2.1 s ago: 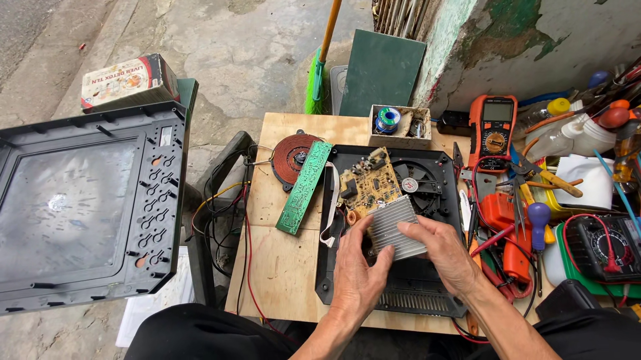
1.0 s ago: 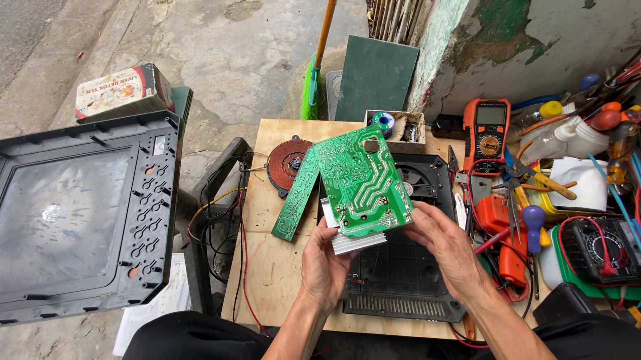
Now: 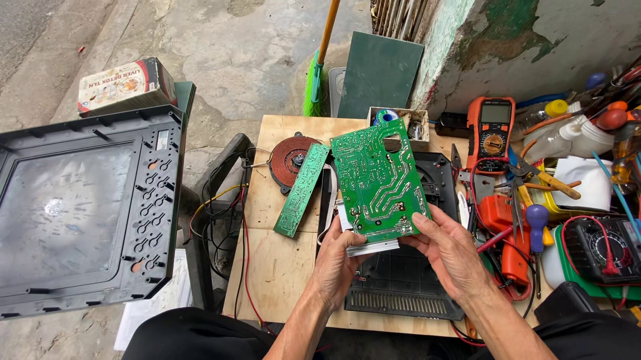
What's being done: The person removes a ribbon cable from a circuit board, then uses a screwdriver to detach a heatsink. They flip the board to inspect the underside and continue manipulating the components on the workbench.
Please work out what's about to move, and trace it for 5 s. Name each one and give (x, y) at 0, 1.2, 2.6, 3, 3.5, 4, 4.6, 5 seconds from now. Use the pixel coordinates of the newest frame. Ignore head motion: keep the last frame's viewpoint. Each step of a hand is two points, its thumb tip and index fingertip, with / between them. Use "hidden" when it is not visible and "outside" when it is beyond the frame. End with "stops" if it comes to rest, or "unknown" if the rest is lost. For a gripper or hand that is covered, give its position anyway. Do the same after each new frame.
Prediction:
green circuit board with heatsink: (379, 182) (381, 183) (384, 187) (389, 184) (403, 199) (399, 208) (396, 209) (394, 211)
left hand: (363, 240)/(363, 210) (363, 240)/(361, 211) (359, 223)/(362, 210) (365, 230)/(360, 216) (349, 218)/(350, 212) (347, 218)/(346, 205) (347, 221)/(344, 205) (345, 224)/(343, 208)
right hand: (416, 217)/(404, 202) (415, 218)/(405, 203) (412, 223)/(405, 209) (408, 223)/(403, 208) (425, 216)/(418, 207) (409, 227)/(412, 223) (405, 235)/(409, 232) (403, 236)/(401, 230)

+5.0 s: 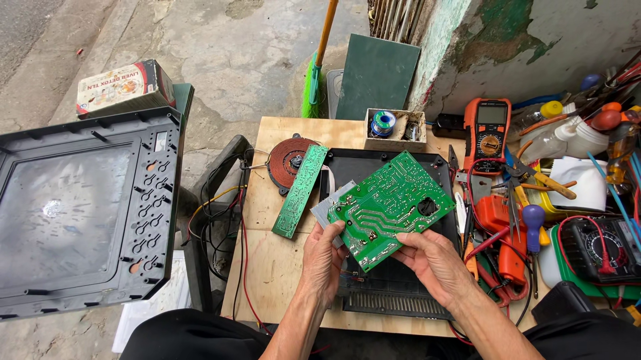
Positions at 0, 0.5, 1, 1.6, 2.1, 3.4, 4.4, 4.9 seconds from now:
green circuit board with heatsink: (391, 211) (389, 210) (389, 212) (384, 215) (381, 217) (381, 218) (355, 197) (317, 181)
left hand: (342, 224)/(340, 209) (341, 223)/(339, 210) (341, 224)/(338, 208) (332, 221)/(333, 214) (329, 221)/(330, 217) (327, 220)/(330, 220) (316, 209)/(312, 202) (288, 209)/(279, 207)
right hand: (400, 236)/(397, 230) (399, 237)/(394, 229) (398, 238)/(394, 231) (393, 242)/(386, 236) (387, 245)/(381, 243) (387, 245)/(381, 244) (389, 261)/(382, 260) (443, 266)/(452, 237)

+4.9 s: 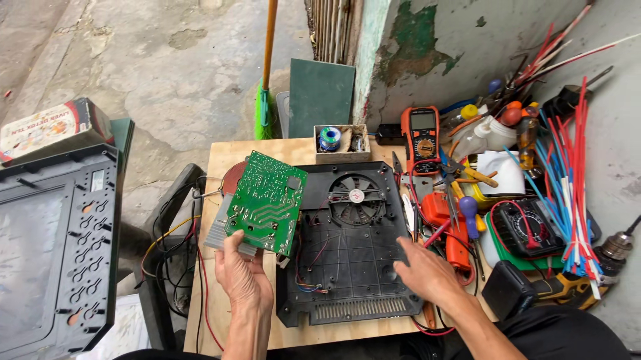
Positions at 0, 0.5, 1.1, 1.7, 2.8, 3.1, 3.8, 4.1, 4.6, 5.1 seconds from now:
green circuit board with heatsink: (266, 202) (273, 199) (300, 206) (324, 214) (330, 217) (331, 218) (330, 220) (329, 219) (337, 225) (362, 235)
left hand: (240, 233)/(231, 233) (250, 232)/(243, 228) (266, 235)/(262, 230) (277, 236)/(275, 237) (280, 236)/(278, 225) (280, 237)/(280, 226) (280, 236)/(280, 226) (280, 236)/(281, 225) (290, 238)/(289, 232) (325, 246)/(322, 241)
right hand: (397, 266)/(402, 237) (391, 282)/(389, 256) (385, 283)/(385, 256) (383, 283)/(383, 261) (382, 284)/(382, 260) (381, 285)/(382, 260) (381, 286)/(382, 263) (382, 285)/(382, 261) (379, 272)/(378, 255) (468, 155)/(470, 147)

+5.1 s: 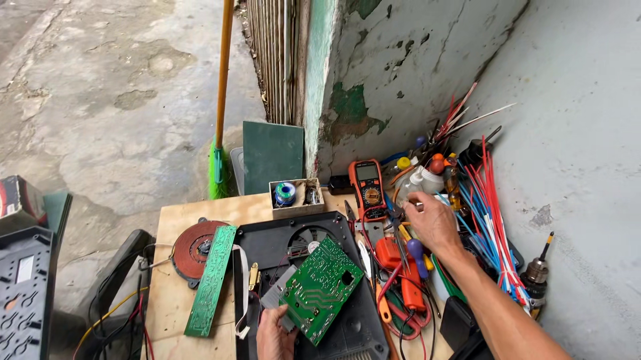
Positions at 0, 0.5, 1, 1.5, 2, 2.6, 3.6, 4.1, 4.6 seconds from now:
green circuit board with heatsink: (322, 290) (321, 290) (218, 254) (287, 282) (298, 286) (295, 290) stops
purple-handled screwdriver: (418, 258) (418, 258) (418, 258) (418, 261) (368, 262) (297, 290) (292, 299) (284, 302) (278, 314)
left hand: (285, 307)/(282, 302) (280, 296)/(280, 293) (187, 303)/(195, 282) (244, 303)/(248, 292) (258, 308)/(260, 295) (275, 310)/(265, 304) (273, 315)/(264, 305) stops
right hand: (405, 206)/(406, 199) (478, 180)/(469, 188) (475, 196)/(477, 191) (410, 259)/(407, 239) (360, 264)/(364, 254) (290, 289)/(295, 278) (276, 304)/(302, 300) (273, 304)/(287, 304) (276, 319)/(279, 311)

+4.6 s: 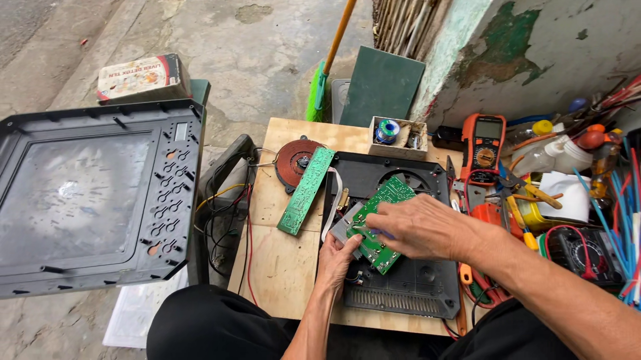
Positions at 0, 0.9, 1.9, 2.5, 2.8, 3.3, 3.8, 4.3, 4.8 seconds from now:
green circuit board with heatsink: (384, 223) (386, 230) (397, 232) (397, 230) (397, 229) (396, 231) (393, 230) (393, 230) (400, 231)
purple-handled screwdriver: (381, 231) (375, 212) (370, 218) (376, 213) (378, 212) (383, 210) (411, 221) (411, 220) (401, 228)
left hand: (360, 237)/(350, 227) (349, 240)/(357, 235) (373, 233)/(375, 227) (368, 230)/(366, 229) (371, 228)/(366, 235) (370, 233)/(365, 228) (360, 245)/(361, 234) (359, 247)/(361, 234) (381, 248)/(376, 230)
right hand: (377, 234)/(383, 228) (377, 216)/(364, 201) (365, 228)/(366, 223) (365, 214)/(361, 195) (374, 214)/(359, 190) (373, 218)/(374, 201) (403, 222)/(406, 215) (402, 223)/(407, 213) (386, 221)/(403, 223)

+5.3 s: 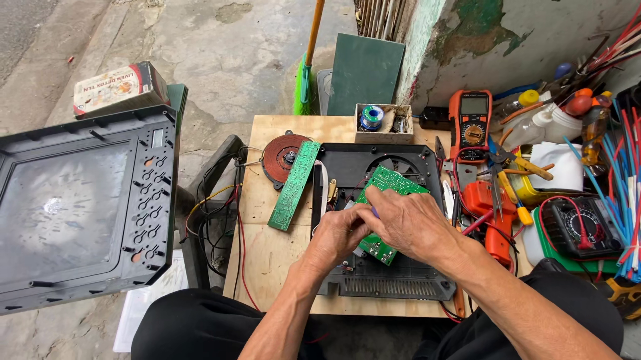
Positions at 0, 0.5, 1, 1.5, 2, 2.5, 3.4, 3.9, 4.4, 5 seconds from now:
purple-handled screwdriver: (373, 214) (363, 220) (371, 215) (379, 211) (378, 217) (375, 211) (380, 207) (388, 207) (378, 209) (373, 212)
left hand: (372, 226)/(371, 228) (373, 225)/(365, 224) (372, 233)/(370, 231) (374, 229)/(369, 225) (369, 229)/(364, 231) (374, 228)/(372, 227) (372, 225)/(364, 223) (348, 242)/(339, 219) (350, 238)/(344, 226) (351, 235)/(343, 225)
right hand: (363, 212)/(377, 208) (359, 219)/(360, 214) (359, 214)/(367, 221) (362, 202)/(384, 206) (359, 220)/(353, 208) (360, 211)/(361, 193) (362, 205)/(365, 184) (386, 208)/(376, 191) (374, 208)/(372, 200) (374, 215)/(366, 206)

